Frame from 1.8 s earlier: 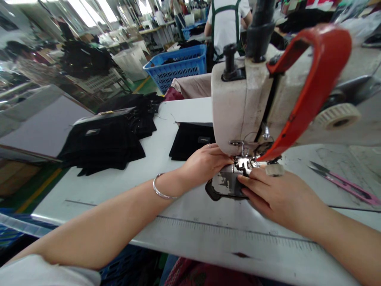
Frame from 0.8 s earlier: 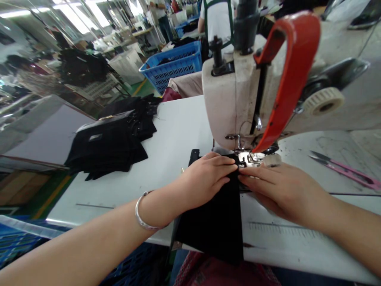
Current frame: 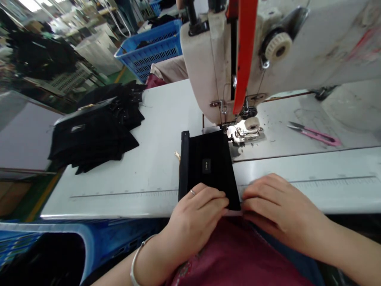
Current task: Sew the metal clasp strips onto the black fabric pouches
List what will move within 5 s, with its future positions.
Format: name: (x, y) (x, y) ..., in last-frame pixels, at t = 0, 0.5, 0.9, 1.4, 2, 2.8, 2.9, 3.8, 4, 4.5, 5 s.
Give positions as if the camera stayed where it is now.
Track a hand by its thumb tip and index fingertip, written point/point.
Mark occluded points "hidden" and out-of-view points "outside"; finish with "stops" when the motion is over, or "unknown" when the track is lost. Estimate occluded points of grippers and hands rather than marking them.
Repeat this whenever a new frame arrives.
black fabric zipper pouch: (208, 171) (209, 173) (210, 173) (209, 171) (204, 155) (200, 131) (201, 128) (195, 115) (192, 115) (190, 121) (206, 170)
left hand: (224, 210)/(232, 207) (227, 213)/(241, 211) (231, 214)/(240, 210) (232, 215)/(238, 202) (232, 184)/(236, 166) (221, 158)/(227, 158) (221, 154)/(227, 153) (218, 134)/(223, 136) (218, 134)/(224, 137) (209, 133)/(216, 135) (211, 150)/(227, 141)
right hand: (247, 212)/(243, 211) (249, 216)/(240, 215) (254, 220)/(246, 218) (255, 222)/(238, 216) (244, 199)/(232, 200) (233, 164)/(226, 158) (233, 160)/(227, 153) (233, 150)/(228, 145) (232, 150)/(227, 144) (233, 153)/(226, 147) (242, 160)/(230, 157)

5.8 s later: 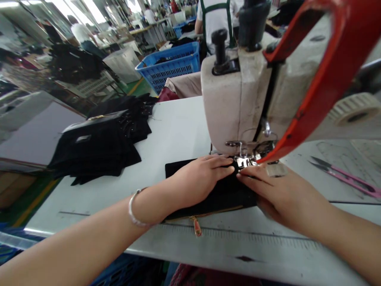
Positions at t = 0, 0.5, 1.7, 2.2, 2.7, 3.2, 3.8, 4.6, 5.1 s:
black fabric zipper pouch: (210, 193) (203, 184) (199, 153) (201, 156) (199, 159) (200, 158) (199, 151) (199, 150) (191, 150)
left hand: (225, 181)/(238, 174) (238, 212)/(241, 197) (229, 182)/(233, 170) (236, 183)/(238, 177) (237, 183)/(240, 181) (234, 180)/(239, 180) (235, 168)/(237, 169) (234, 166)/(237, 167) (229, 166)/(233, 162)
right hand: (261, 190)/(240, 180) (255, 196)/(245, 194) (257, 176)/(260, 178) (250, 180)/(240, 179) (249, 180)/(246, 182) (249, 179)/(244, 182) unknown

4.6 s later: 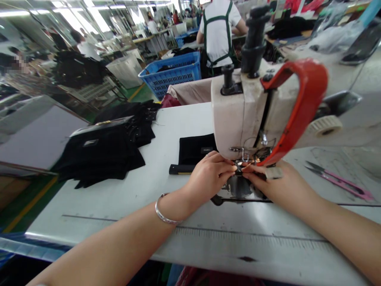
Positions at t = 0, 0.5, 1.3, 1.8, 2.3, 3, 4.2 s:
black fabric zipper pouch: (201, 154) (195, 153) hidden (45, 164) stops
left hand: (235, 170)/(238, 170) (230, 170)/(234, 166) (69, 138)/(79, 129) (233, 166)/(234, 164) (233, 162)/(234, 164) (206, 152)/(203, 155) (200, 149)/(197, 151)
right hand: (250, 174)/(244, 173) (244, 172)/(242, 173) (260, 176)/(252, 174) (256, 171)/(253, 172) (250, 171)/(249, 172) (260, 164)/(259, 169) outside

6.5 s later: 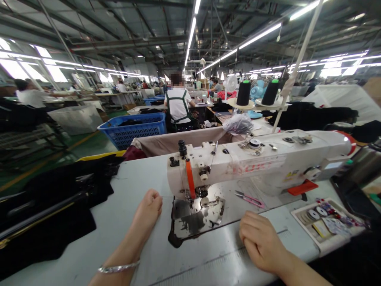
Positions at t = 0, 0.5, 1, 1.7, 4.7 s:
right hand: (245, 233)/(246, 247) (266, 139)/(256, 137) (259, 136)/(251, 138) (270, 147)/(267, 145) (258, 136)/(250, 138)

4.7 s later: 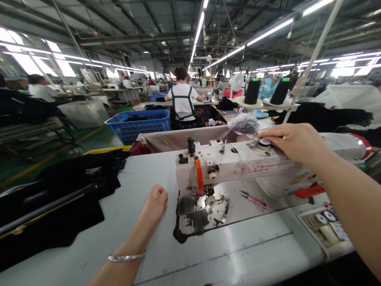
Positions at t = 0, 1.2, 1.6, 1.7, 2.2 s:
right hand: (267, 135)/(258, 137) (276, 138)/(268, 137) (292, 137)/(283, 136) (296, 136)/(286, 137) (285, 140)/(277, 140)

